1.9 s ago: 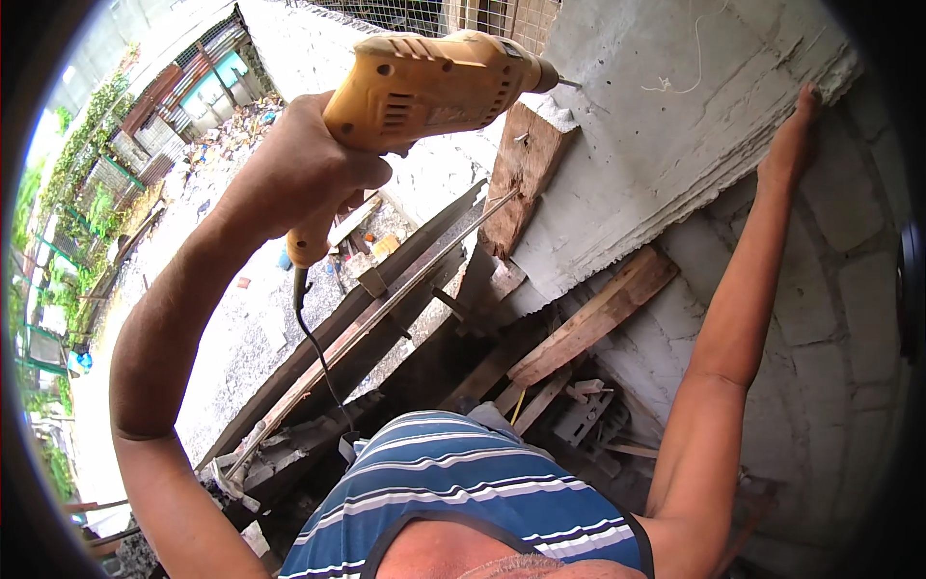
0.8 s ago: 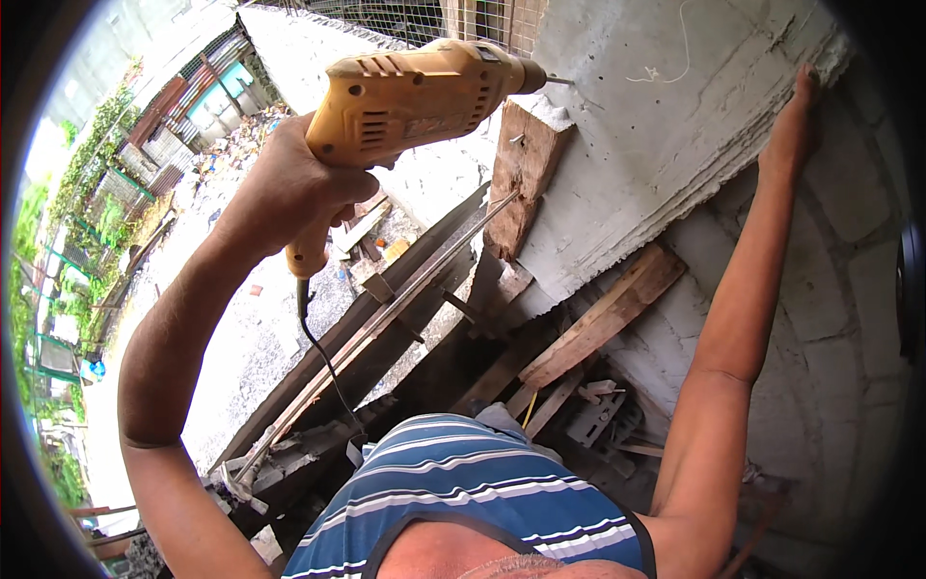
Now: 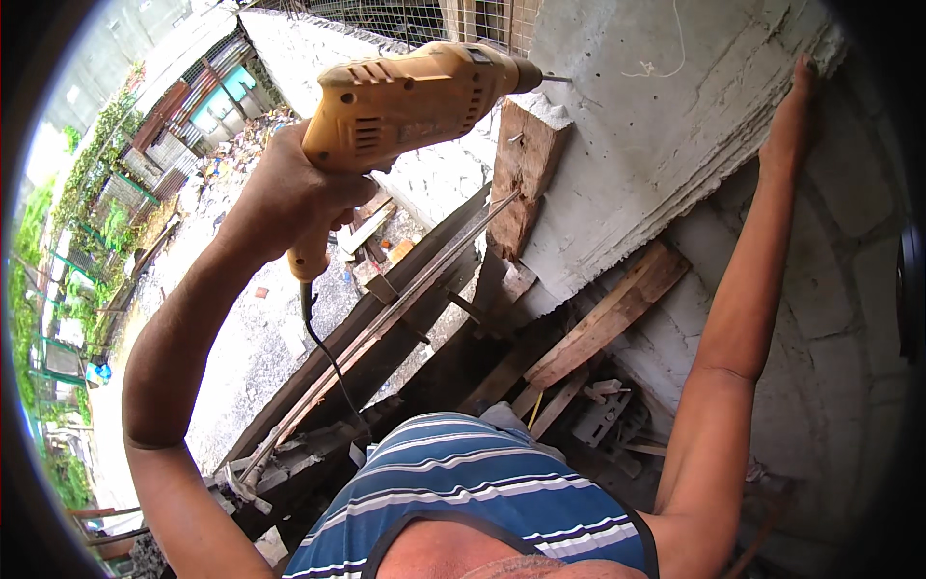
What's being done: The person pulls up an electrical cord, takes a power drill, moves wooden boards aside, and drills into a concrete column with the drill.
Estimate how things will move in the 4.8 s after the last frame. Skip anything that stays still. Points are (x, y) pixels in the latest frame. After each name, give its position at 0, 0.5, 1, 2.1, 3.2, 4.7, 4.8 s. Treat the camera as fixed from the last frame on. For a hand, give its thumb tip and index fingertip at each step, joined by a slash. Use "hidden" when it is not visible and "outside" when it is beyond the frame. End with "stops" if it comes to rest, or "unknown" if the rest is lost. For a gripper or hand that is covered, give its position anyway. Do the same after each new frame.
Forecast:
yellow corded power drill: (394, 107) (390, 110) (385, 114) (386, 123) (386, 126) (395, 141) (395, 141)
left hand: (370, 185)/(366, 162) (366, 190)/(361, 170) (364, 194)/(364, 168) (369, 201)/(372, 174) (371, 205)/(374, 179) (380, 211)/(378, 189) (381, 212)/(382, 189)

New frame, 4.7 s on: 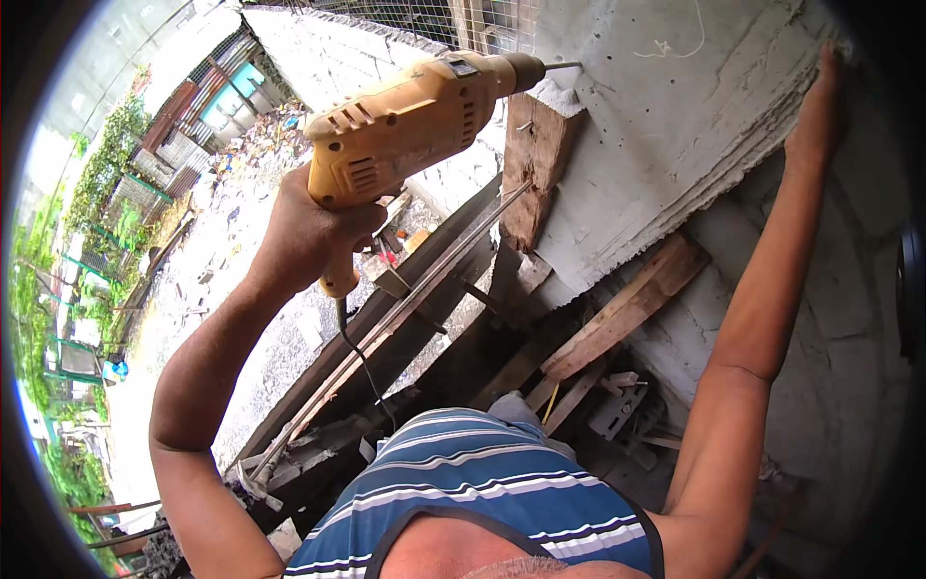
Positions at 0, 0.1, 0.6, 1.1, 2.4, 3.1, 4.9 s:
yellow corded power drill: (392, 135) (393, 135) (397, 136) (418, 146) (424, 153) stops
left hand: (379, 210)/(377, 187) (380, 211)/(381, 186) (383, 210)/(380, 186) (399, 222)/(396, 192) (413, 223)/(406, 191) (408, 234)/(402, 209) (411, 233)/(405, 216)

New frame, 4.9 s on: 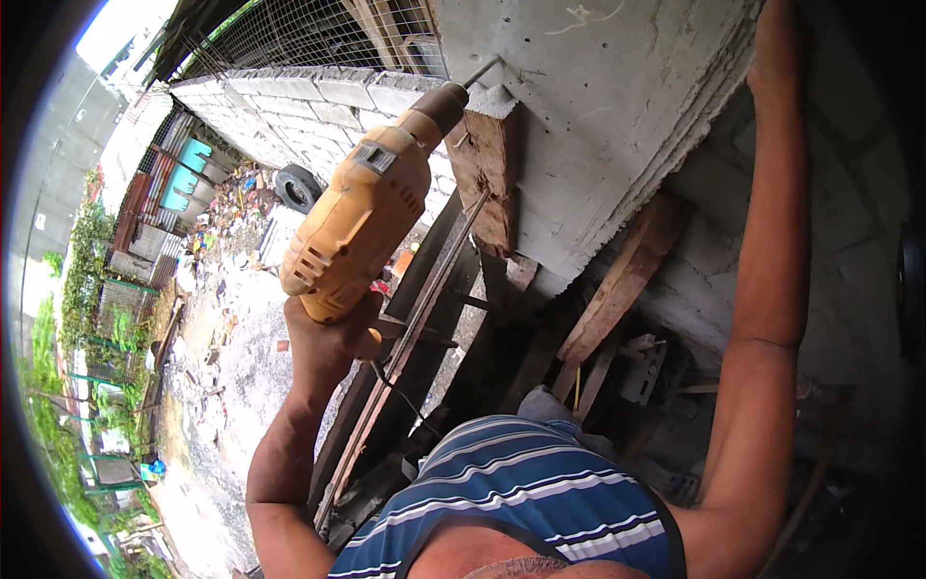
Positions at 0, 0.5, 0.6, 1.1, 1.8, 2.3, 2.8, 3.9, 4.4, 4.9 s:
yellow corded power drill: (359, 217) (350, 218) (354, 222) (340, 230) (367, 215) (375, 224) (391, 235) (370, 217) (373, 221) (379, 221)
left hand: (372, 296)/(362, 279) (372, 296)/(363, 282) (371, 296)/(361, 284) (371, 297)/(360, 285) (380, 295)/(368, 279) (397, 293)/(385, 278) (424, 294)/(411, 278) (382, 283)/(370, 260) (389, 286)/(374, 263) (396, 287)/(380, 266)

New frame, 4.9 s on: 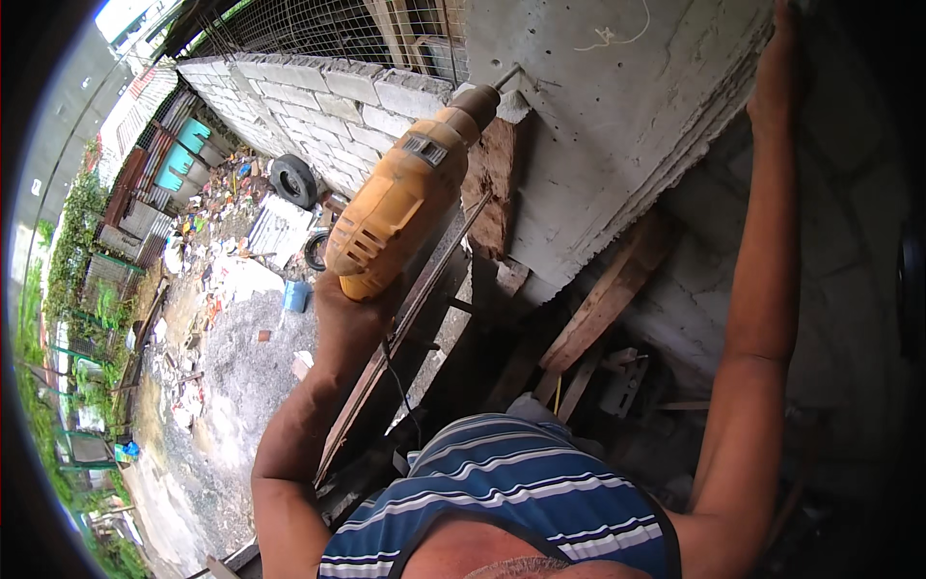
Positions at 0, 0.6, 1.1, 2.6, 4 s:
yellow corded power drill: (394, 207) (393, 207) (374, 215) (387, 193) (388, 273)
left hand: (404, 273)/(389, 251) (406, 273)/(392, 252) (401, 277)/(384, 253) (393, 268)/(381, 245) (417, 358)/(410, 334)
right hand: (787, 13)/(781, 9) (788, 10)/(781, 7) (792, 31)/(759, 1) (778, 3)/(769, 1) outside/(746, 12)

